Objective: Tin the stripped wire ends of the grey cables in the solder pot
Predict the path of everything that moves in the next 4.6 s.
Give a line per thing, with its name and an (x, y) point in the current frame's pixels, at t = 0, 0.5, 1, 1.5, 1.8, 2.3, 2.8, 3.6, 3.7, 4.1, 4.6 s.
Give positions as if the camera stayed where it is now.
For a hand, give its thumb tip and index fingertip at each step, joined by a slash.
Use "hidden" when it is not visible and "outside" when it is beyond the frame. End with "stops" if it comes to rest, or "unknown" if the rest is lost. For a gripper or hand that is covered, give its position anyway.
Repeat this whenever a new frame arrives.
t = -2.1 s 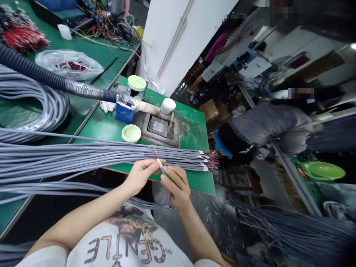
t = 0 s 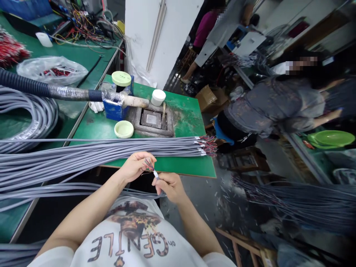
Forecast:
grey cable with stripped wire ends: (158, 179) (154, 179) (158, 165) (151, 175) (151, 164) (153, 158) (155, 152) (163, 151) (163, 152) (168, 156) (160, 193)
left hand: (154, 163)/(153, 163) (150, 169)/(150, 168) (155, 158)/(151, 160) (143, 148)/(140, 150) (138, 146)/(137, 144) (138, 154)/(142, 153) (139, 155)/(141, 154) (140, 155)/(141, 153) (140, 154)/(141, 153) (140, 154)/(141, 153) (153, 160)/(154, 158)
right hand: (156, 180)/(153, 189) (153, 181)/(152, 190) (151, 162)/(155, 155) (145, 144)/(146, 150) (131, 127)/(134, 133) (123, 126)/(127, 130) (137, 116)/(140, 121) (154, 117)/(155, 120) (154, 118)/(155, 120) (171, 116)/(175, 123) (192, 199)/(201, 211)

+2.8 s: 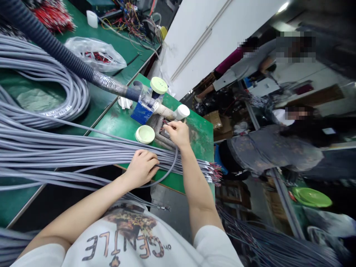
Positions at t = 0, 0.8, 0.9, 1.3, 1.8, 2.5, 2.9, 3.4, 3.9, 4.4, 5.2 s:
grey cable with stripped wire ends: (172, 167) (174, 166) (174, 166) (186, 176) (170, 212) hidden hidden hidden hidden hidden hidden
grey cable with stripped wire ends: hidden hidden hidden hidden hidden (145, 204) (182, 181) (177, 195) (173, 194) (175, 208) (173, 208)
left hand: (158, 166)/(160, 166) (159, 166)/(160, 165) (159, 166)/(160, 165) (160, 166)/(160, 164) (171, 176)/(170, 174) (154, 162)/(153, 160) (167, 185)/(168, 182) (181, 183)/(177, 179) (175, 177)/(170, 176) (177, 179)/(172, 179) (162, 171)/(158, 172)
right hand: (165, 126)/(164, 130) (175, 130)/(174, 133) (175, 130)/(174, 132) (199, 137)/(200, 146) (189, 222)/(195, 237) (151, 214)/(144, 210) (213, 179)/(201, 171) (176, 205)/(167, 204) (170, 194)/(163, 194) (173, 181)/(171, 172) (167, 175)/(165, 180)

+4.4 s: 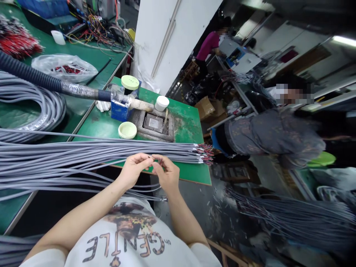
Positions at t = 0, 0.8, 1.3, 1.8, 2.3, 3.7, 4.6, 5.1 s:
grey cable with stripped wire ends: (157, 187) (152, 185) (149, 180) (149, 171) (155, 167) (168, 160) (159, 163) (168, 160)
left hand: (154, 160)/(151, 162) (138, 155)/(136, 158) (140, 151)/(139, 149) (137, 150)/(138, 147) (136, 150)/(137, 148) stops
right hand: (153, 164)/(152, 157) (143, 158)/(143, 163) (142, 150)/(141, 154) (135, 133)/(137, 139) (128, 128)/(131, 131) (156, 120)/(159, 124) (135, 123)/(138, 127) (158, 122)/(159, 125)

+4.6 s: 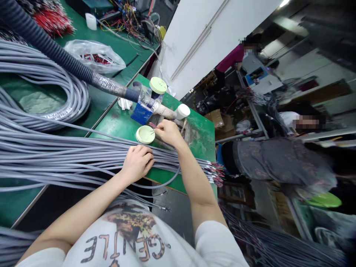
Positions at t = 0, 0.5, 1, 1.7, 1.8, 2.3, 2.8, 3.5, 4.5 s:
grey cable with stripped wire ends: (174, 177) (179, 172) (180, 170) (179, 201) (181, 206) (178, 210) (174, 205) (166, 199) (173, 199)
left hand: (154, 159)/(153, 159) (155, 159)/(153, 159) (154, 159)/(153, 159) (171, 172)/(168, 167) (172, 173)/(166, 175) (175, 177)/(181, 180) (176, 192)/(173, 199) (166, 181)/(168, 185) (164, 165)/(166, 167)
right hand: (156, 129)/(157, 133) (176, 130)/(176, 133) (175, 131)/(176, 133) (170, 167)/(171, 177) (170, 172)/(171, 181) (170, 181)/(166, 190) (181, 191)/(175, 184) (199, 170)/(195, 171) (166, 187)/(161, 181)

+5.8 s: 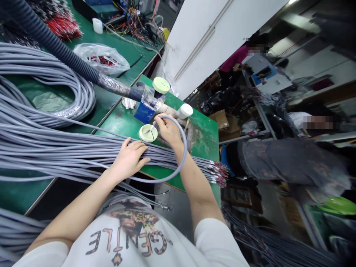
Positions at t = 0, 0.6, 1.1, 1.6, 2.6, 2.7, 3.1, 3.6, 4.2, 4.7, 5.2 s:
grey cable with stripped wire ends: (184, 156) (193, 153) (187, 148) (214, 175) (173, 195) (173, 196) (173, 198) (173, 197) (183, 173) (184, 172) (183, 196)
left hand: (150, 158)/(150, 150) (150, 158)/(150, 150) (150, 157)/(150, 149) (156, 157)/(156, 151) (173, 179)/(167, 184) (171, 175)/(165, 176) (172, 176)/(166, 177) (167, 169)/(165, 170) (155, 156)/(155, 153) (154, 156)/(155, 152) (166, 168)/(165, 165)
right hand: (156, 117)/(154, 121) (191, 116)/(186, 119) (189, 118)/(185, 122) (200, 139)/(193, 135) (170, 189)/(169, 198) (171, 189)/(170, 199) (169, 185)/(164, 181) (172, 166)/(174, 170) (180, 132)/(180, 133) (179, 131)/(180, 133) (178, 167)/(175, 151)

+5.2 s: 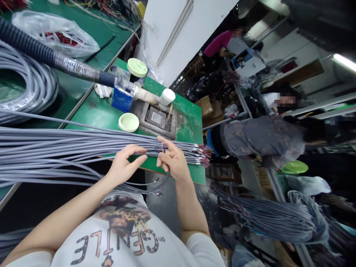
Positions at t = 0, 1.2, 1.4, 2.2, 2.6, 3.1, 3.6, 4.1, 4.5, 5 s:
grey cable with stripped wire ends: (166, 180) (148, 186) hidden hidden hidden hidden hidden hidden hidden hidden
grey cable with stripped wire ends: hidden hidden (138, 189) (156, 179) (156, 178) (154, 176) (153, 177) (155, 174) (153, 174) (152, 173)
left hand: (146, 156)/(146, 153) (153, 160)/(156, 153) (152, 153)/(153, 153) (156, 170)/(157, 170) (151, 164)/(148, 162) (149, 159)/(145, 158) (149, 160)/(145, 158) (148, 162)/(146, 161) (149, 155)/(147, 155) (150, 156)/(146, 157)
right hand: (158, 153)/(157, 137) (170, 194)/(168, 191) (146, 192)/(140, 189) (155, 189)/(148, 184) (154, 181)/(148, 184) (152, 181)/(147, 184) (152, 182)/(147, 188) (154, 177)/(148, 183) (152, 178)/(147, 184) (151, 177)/(146, 184)

